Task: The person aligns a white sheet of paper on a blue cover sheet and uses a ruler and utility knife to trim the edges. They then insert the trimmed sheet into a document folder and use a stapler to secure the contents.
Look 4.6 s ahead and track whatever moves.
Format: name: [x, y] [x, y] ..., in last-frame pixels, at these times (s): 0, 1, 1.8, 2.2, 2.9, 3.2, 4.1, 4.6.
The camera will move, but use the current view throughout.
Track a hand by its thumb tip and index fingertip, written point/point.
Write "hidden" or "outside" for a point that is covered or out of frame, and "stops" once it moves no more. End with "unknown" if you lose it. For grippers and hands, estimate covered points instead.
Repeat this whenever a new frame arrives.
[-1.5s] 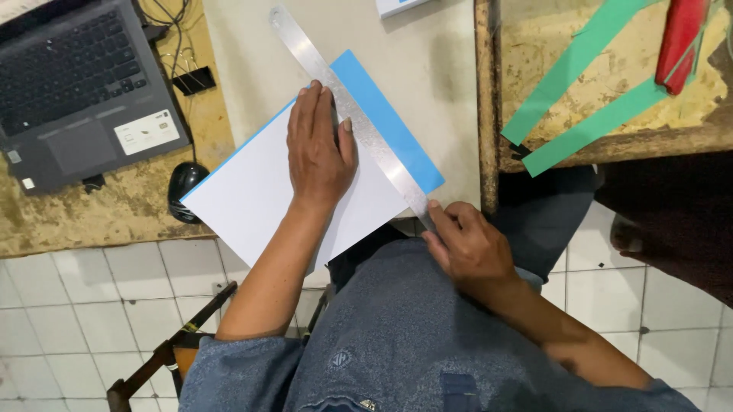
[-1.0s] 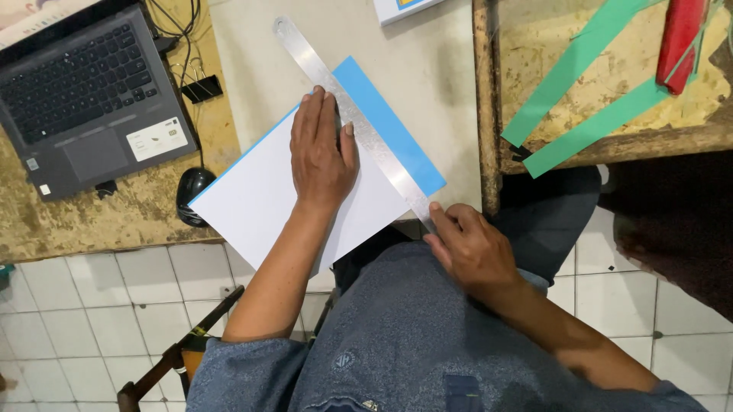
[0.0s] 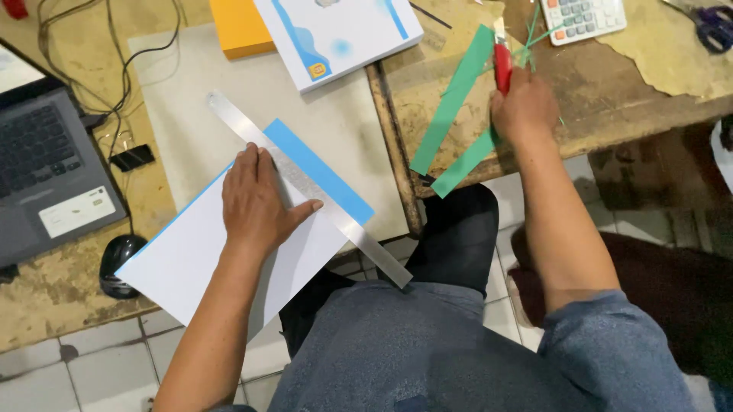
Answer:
white paper sheet: [229, 246] [243, 249] [240, 250] [239, 250] [238, 244] [234, 247] [239, 255] [250, 234]
blue cover sheet: [317, 172] [288, 137] [288, 134] [289, 138] [313, 160] [319, 167] [161, 229] [195, 191]
steel ruler: [309, 189] [298, 190] [300, 192] [299, 194] [304, 193] [302, 193] [310, 197] [321, 179]
red utility knife: [502, 63] [278, 168] [267, 173] [268, 173] [319, 213] [354, 243] [488, 93] [496, 89]
left hand: [319, 207]/[260, 151] [332, 205]/[268, 153] [336, 209]/[271, 152] [336, 211]/[268, 153] [337, 208]/[269, 150] [333, 207]/[267, 150] [313, 192]/[262, 149] [172, 304]/[178, 302]
right hand: [499, 92]/[514, 79] [323, 190]/[298, 157] [304, 190]/[281, 161] [305, 189]/[288, 172] [354, 233]/[330, 203] [389, 271]/[371, 236] [494, 126]/[493, 98] [403, 243]/[394, 212]

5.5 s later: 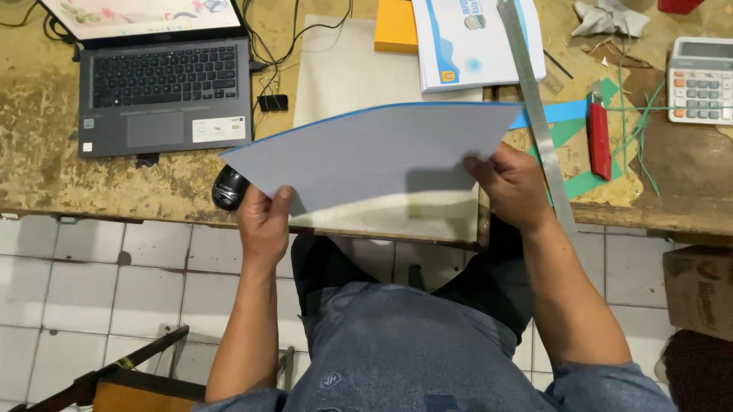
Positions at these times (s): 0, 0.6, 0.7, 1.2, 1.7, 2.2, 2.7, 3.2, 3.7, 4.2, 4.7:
white paper sheet: [378, 154] [356, 172] [341, 186] [351, 176] [355, 179] [352, 178] [347, 181] [348, 184] [350, 186] [349, 184] [348, 179]
blue cover sheet: [378, 108] [392, 118] [392, 158] [401, 146] [406, 153] [402, 149] [395, 154] [396, 152] [396, 157] [397, 157] [395, 151]
steel ruler: [536, 114] [536, 114] [536, 114] [536, 114] [536, 114] [529, 109] [512, 127] [397, 160] [396, 159] [399, 158] [398, 149]
left hand: [287, 192]/[286, 182] [291, 147]/[279, 151] [287, 145]/[282, 146] [301, 132]/[293, 135] [375, 134]/[360, 103] [371, 130]/[357, 104] [364, 133]/[350, 106] [360, 136]/[344, 101] [368, 134]/[352, 106] stops
right hand: [473, 168]/[469, 151] [423, 272]/[416, 258] [417, 265]/[411, 254] [393, 242]/[385, 232] [394, 244]/[385, 229] [531, 202]/[545, 179] [539, 245]/[538, 231] [462, 259]/[456, 251] [457, 262]/[454, 251] [457, 261]/[454, 249] [461, 259]/[459, 243]

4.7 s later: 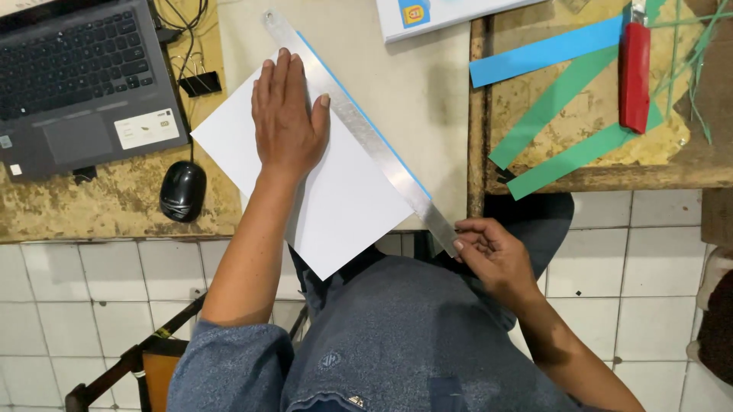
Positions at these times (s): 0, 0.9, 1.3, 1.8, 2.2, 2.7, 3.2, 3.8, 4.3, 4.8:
blue cover sheet: [366, 118] [369, 116] [369, 116] [365, 115] [367, 115] [342, 87] [340, 87] [359, 107] [335, 76] [366, 116]
steel ruler: [362, 133] [365, 131] [367, 132] [365, 132] [369, 128] [385, 129] [390, 128] [390, 124] [390, 123] [382, 124]
red utility knife: [634, 72] [634, 72] [634, 72] [634, 72] [644, 39] [317, 83] [288, 87] [276, 98] [327, 147] [407, 234]
left hand: [323, 95]/[294, 60] [336, 104]/[296, 53] [356, 130]/[296, 56] [355, 133]/[294, 57] [360, 136]/[292, 53] [365, 139]/[297, 57] stops
right hand: [459, 249]/[457, 227] [460, 246]/[459, 225] [460, 245]/[460, 226] [468, 248]/[461, 228] [643, 76]/[649, 61] [347, 103]/[332, 61] [334, 102]/[308, 70] [332, 103]/[299, 79] [384, 165]/[362, 130] [454, 271]/[432, 215]

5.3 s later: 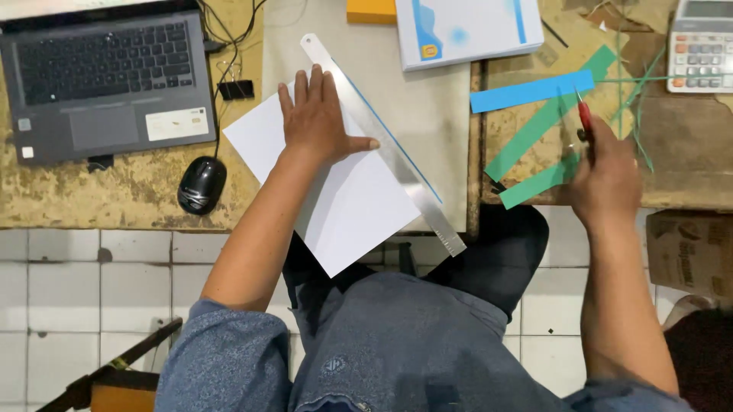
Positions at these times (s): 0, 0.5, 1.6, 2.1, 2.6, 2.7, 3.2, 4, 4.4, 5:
white paper sheet: [326, 174] [347, 153] [407, 127] [614, 63] outside outside hidden hidden hidden hidden
blue cover sheet: hidden hidden [403, 162] [361, 143] [356, 123] [355, 119] [308, 96] [295, 114] [309, 170] [312, 203]
steel ruler: [384, 145] [414, 124] [644, 97] stops
red utility knife: [585, 120] [607, 133] stops
printed document stack: [468, 29] [468, 29] [468, 29] [468, 29] [468, 29] [468, 29] outside outside [585, 38] [502, 161]
clear plastic cover sheet: hidden hidden hidden [351, 140] [337, 133] [335, 131] hidden hidden [331, 160] [335, 167]
left hand: [375, 147]/[324, 73] [300, 105]/[264, 69] [302, 155]/[304, 149] [270, 164]/[275, 157] [257, 167]/[262, 162] [256, 168]/[261, 162] [233, 185]/[238, 173] [246, 201]/[252, 187] [288, 212]/[251, 200] [285, 216]/[273, 237]
right hand: [591, 158]/[586, 110] [491, 218]/[493, 182] [500, 140]/[497, 144] [698, 111]/[686, 117] outside outside outside/[550, 0] outside [584, 144]/[601, 91] [519, 246]/[526, 209]

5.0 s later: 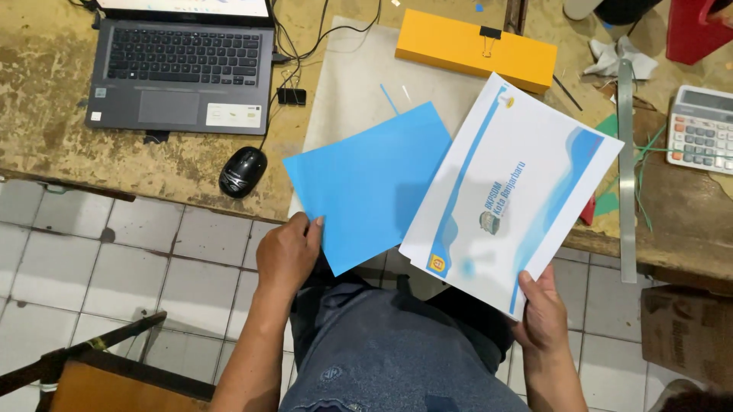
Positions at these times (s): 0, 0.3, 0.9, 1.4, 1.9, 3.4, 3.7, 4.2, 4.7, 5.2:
blue cover sheet: [369, 185] [359, 192] [359, 192] [359, 192] [358, 154] [532, 113] [470, 162] [462, 124] [465, 132] hidden
printed document stack: [511, 195] [506, 201] [474, 183] [414, 179] [413, 181] [480, 161] [454, 183] [450, 164] [446, 159] [440, 170]
clear plastic cover sheet: [366, 185] [359, 183] [225, 125] [376, 162] [406, 182] [440, 200] [434, 195] [439, 171] hidden hidden
left hand: [317, 222]/[303, 239] [316, 231]/[309, 227] [223, 156]/[202, 134] [339, 203]/[323, 156] [336, 227]/[306, 206] [364, 190]/[331, 141] [351, 155]/[323, 110] [366, 146]/[352, 127] [358, 143]/[335, 114] [360, 162]/[341, 144]
right hand: [522, 277]/[529, 246] [517, 280]/[526, 250] [482, 254]/[496, 235] [409, 251]/[411, 243] [492, 160]/[505, 140] [556, 193]/[593, 159] [527, 180]/[555, 164] [525, 167]/[546, 149] [509, 166]/[534, 141] [498, 182]/[519, 159]

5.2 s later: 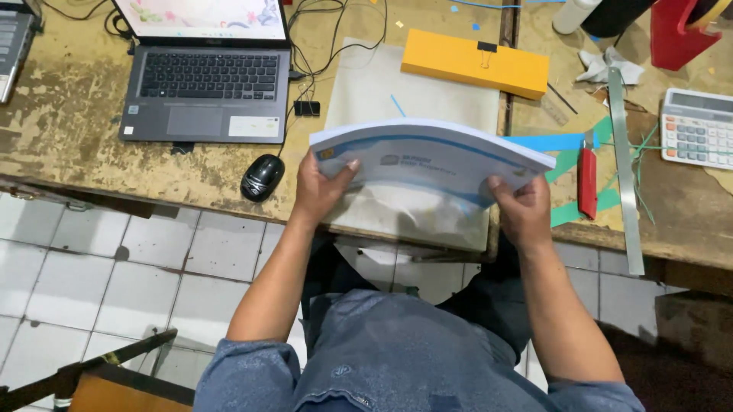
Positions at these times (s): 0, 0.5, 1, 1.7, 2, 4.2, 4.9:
printed document stack: [429, 161] [423, 163] [429, 176] outside outside hidden outside
left hand: [363, 166]/[347, 151] [355, 148]/[332, 115] [439, 170]/[434, 161] [724, 238]/[703, 241] outside unknown
right hand: [488, 183]/[505, 162] [498, 179]/[513, 159] [498, 210]/[513, 170] outside outside outside unknown

